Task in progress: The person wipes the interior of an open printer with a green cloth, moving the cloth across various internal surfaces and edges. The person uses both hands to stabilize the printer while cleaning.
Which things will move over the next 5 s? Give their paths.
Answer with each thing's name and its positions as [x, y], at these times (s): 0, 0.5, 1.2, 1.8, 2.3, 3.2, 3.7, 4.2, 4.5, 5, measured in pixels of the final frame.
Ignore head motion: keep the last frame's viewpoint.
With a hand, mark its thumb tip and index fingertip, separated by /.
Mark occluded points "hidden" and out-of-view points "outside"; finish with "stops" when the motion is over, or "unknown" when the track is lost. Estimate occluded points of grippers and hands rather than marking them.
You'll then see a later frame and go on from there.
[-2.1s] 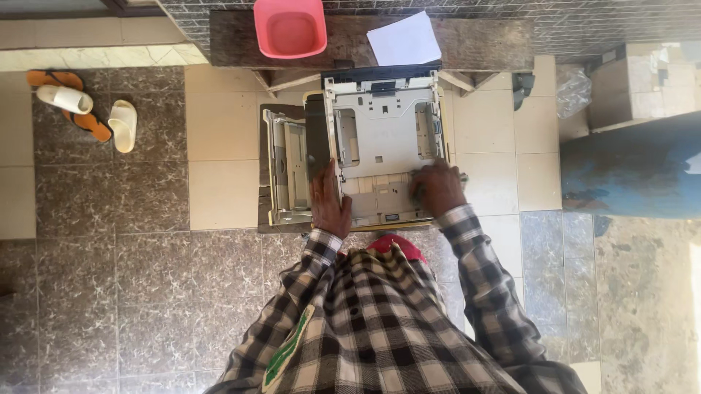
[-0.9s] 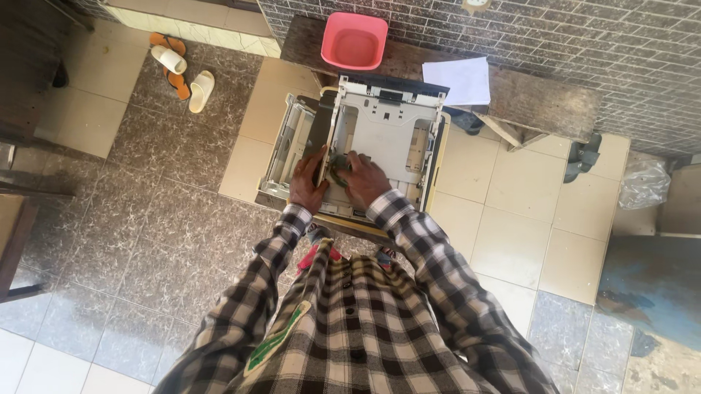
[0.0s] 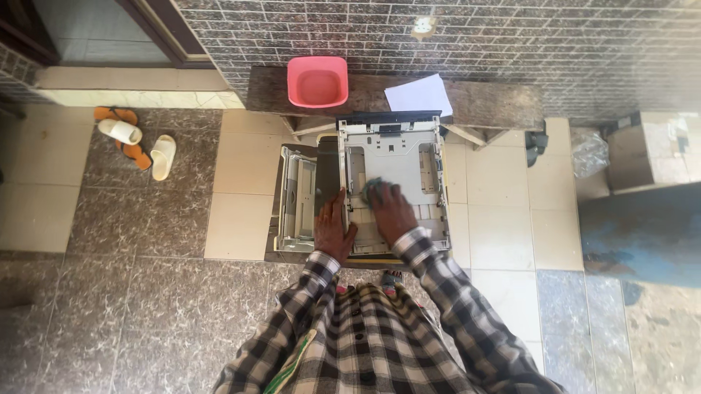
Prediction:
green cloth: [372, 190] [375, 178] [373, 198] [402, 168] [401, 162] [366, 188] [372, 174] [382, 186] [410, 175] [393, 180]
grey printer paper tray: [393, 184] [383, 184] [404, 182] [416, 169] [409, 179] [402, 181] [408, 181] [419, 178] [417, 173] [411, 173]
left hand: [353, 225]/[340, 187] [347, 220]/[335, 187] [365, 217]/[352, 180] [376, 204]/[368, 167] [371, 210]/[361, 175] [364, 214]/[350, 178] [368, 215]/[354, 177] [378, 211]/[368, 175] [377, 208]/[367, 173] [371, 207]/[359, 173]
right hand: [382, 209]/[373, 187] [371, 196]/[384, 179] [386, 203]/[378, 189] [412, 184]/[409, 160] [406, 172]/[405, 160] [370, 209]/[366, 181] [380, 184]/[375, 152] [393, 209]/[379, 186] [415, 185]/[409, 172] [401, 195]/[393, 184]

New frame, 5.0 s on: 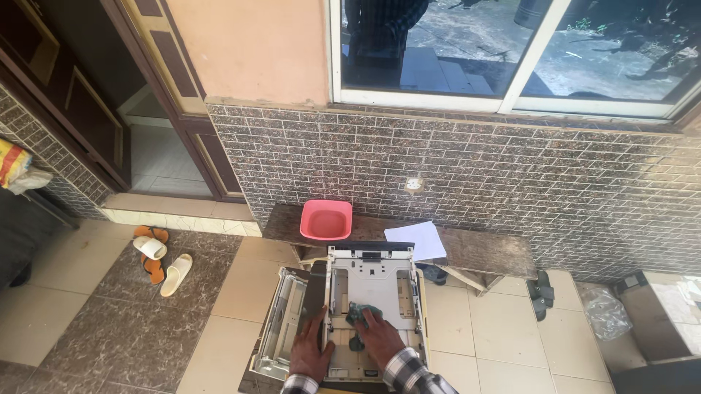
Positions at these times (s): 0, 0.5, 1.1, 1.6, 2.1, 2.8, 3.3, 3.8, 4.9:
green cloth: [359, 320] [341, 316] [340, 306] [341, 330] [367, 321] [351, 350] [358, 354] stops
grey printer paper tray: [372, 313] [371, 320] [370, 315] [372, 309] [370, 312] [364, 317] [357, 312] [353, 307] [366, 312]
left hand: [331, 346]/[323, 307] [329, 354]/[320, 312] [330, 348]/[321, 308] [332, 345]/[322, 303] [329, 345]/[321, 305] [325, 348]/[315, 308] [323, 347]/[311, 308] [314, 344]/[305, 305] [328, 351]/[318, 310]
right hand: [367, 337]/[359, 325] [349, 335]/[341, 308] [342, 320]/[337, 288] [351, 350]/[333, 321] [378, 326]/[375, 312] [352, 369]/[349, 343] [366, 368]/[361, 349] [365, 352]/[361, 339] [374, 359]/[367, 351]

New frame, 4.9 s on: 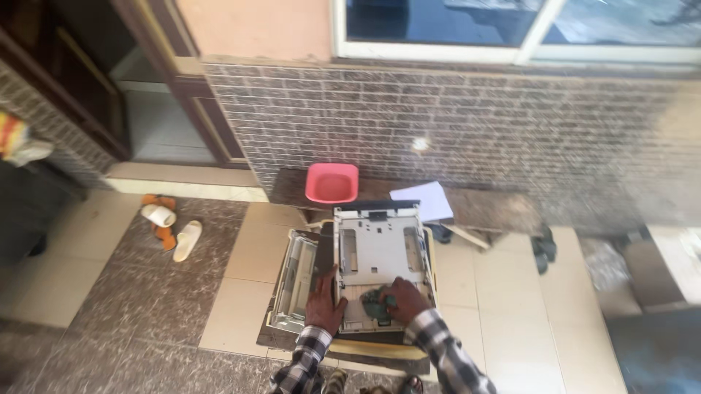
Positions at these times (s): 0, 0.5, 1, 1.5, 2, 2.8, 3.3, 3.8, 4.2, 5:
green cloth: [377, 304] [363, 286] [399, 295] [379, 257] [383, 263] [383, 264] [372, 273] [353, 294] [395, 289] [386, 280]
grey printer paper tray: [382, 266] [376, 261] [369, 259] [377, 256] [387, 261] [375, 259] [370, 260] [377, 260] [385, 260] [393, 264]
right hand: [389, 309]/[383, 301] [366, 303]/[361, 289] [410, 269]/[410, 268] [410, 332]/[399, 330] [382, 286]/[372, 269] [378, 270]/[386, 252] [370, 275]/[377, 263] [348, 299]/[352, 282] [384, 290]/[383, 276] [368, 299]/[362, 284]

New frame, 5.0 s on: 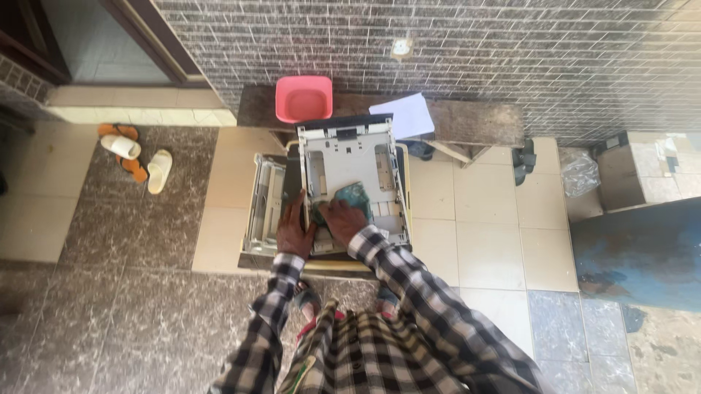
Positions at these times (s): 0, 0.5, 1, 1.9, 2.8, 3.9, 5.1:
green cloth: [347, 201] [339, 208] [337, 212] [353, 199] [337, 209] [370, 211] [337, 223]
grey printer paper tray: [353, 185] [342, 192] [342, 193] [366, 182] [352, 190] [348, 183] [340, 183]
left hand: [314, 223]/[300, 188] [307, 228]/[292, 191] [309, 229]/[293, 193] [325, 211]/[315, 181] [316, 218]/[304, 190] [310, 221]/[299, 193] [306, 221]/[293, 192]
right hand: [330, 220]/[324, 206] [330, 226]/[325, 209] [327, 229]/[328, 218] [339, 232]/[335, 222] [335, 231]/[329, 220] [361, 223]/[362, 215] [345, 237]/[332, 225]

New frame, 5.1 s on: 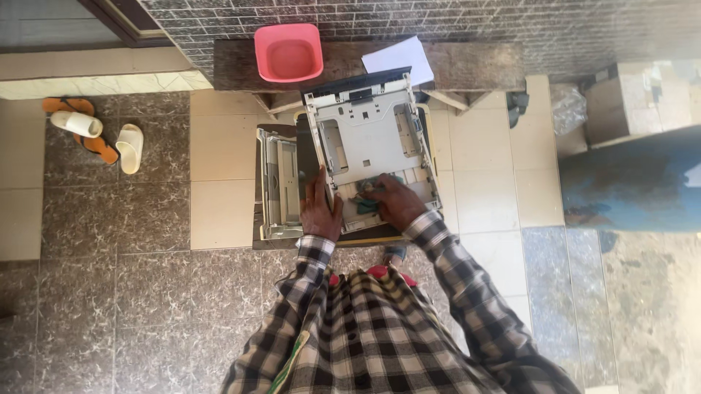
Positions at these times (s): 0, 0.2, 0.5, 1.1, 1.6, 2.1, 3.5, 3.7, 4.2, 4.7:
green cloth: [371, 194] [406, 180] [400, 184] [416, 185] [417, 184] [365, 206] [398, 143] [404, 161] [353, 120] [349, 160]
grey printer paper tray: [370, 150] [364, 153] [366, 154] [378, 152] [385, 149] [382, 149] [381, 159] [386, 156] stops
left hand: [337, 196]/[320, 166] [336, 197]/[318, 167] [336, 198]/[319, 168] [343, 198]/[326, 168] [349, 196]/[333, 168] [347, 193]/[329, 165] [345, 200]/[328, 172] [350, 199]/[333, 171] stops
right hand: [380, 206]/[365, 196] [412, 191]/[401, 174] [406, 201]/[396, 181] [426, 191]/[421, 179] [428, 195]/[421, 184] [371, 212]/[360, 197] [389, 162]/[400, 133] [403, 187]/[400, 167] [357, 163]/[347, 143] [364, 184]/[348, 175]

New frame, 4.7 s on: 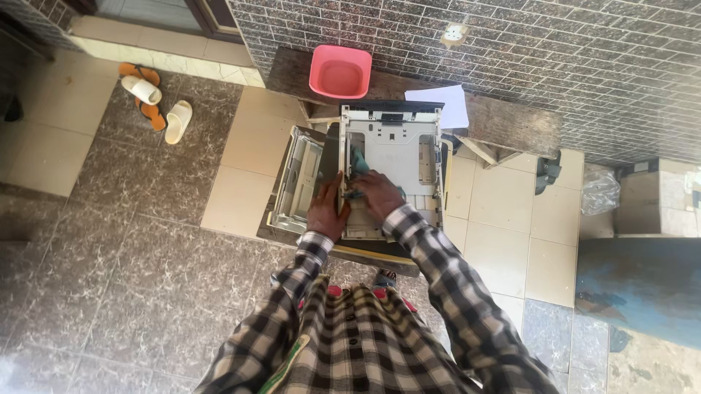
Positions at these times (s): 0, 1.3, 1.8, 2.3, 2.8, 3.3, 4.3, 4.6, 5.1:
green cloth: [356, 170] [343, 137] [338, 138] [353, 135] [355, 132] [355, 131] [398, 125] [417, 126] [394, 174]
grey printer paper tray: [391, 172] [393, 178] [393, 180] [398, 178] [389, 182] [380, 178] [401, 181] stops
right hand: [364, 195]/[351, 183] [361, 154]/[346, 139] [344, 141]/[338, 130] [360, 149]/[357, 138] [364, 140]/[359, 121] [355, 144]/[353, 128] [377, 138]/[366, 123] [428, 137]/[418, 121] [396, 191]/[391, 174]

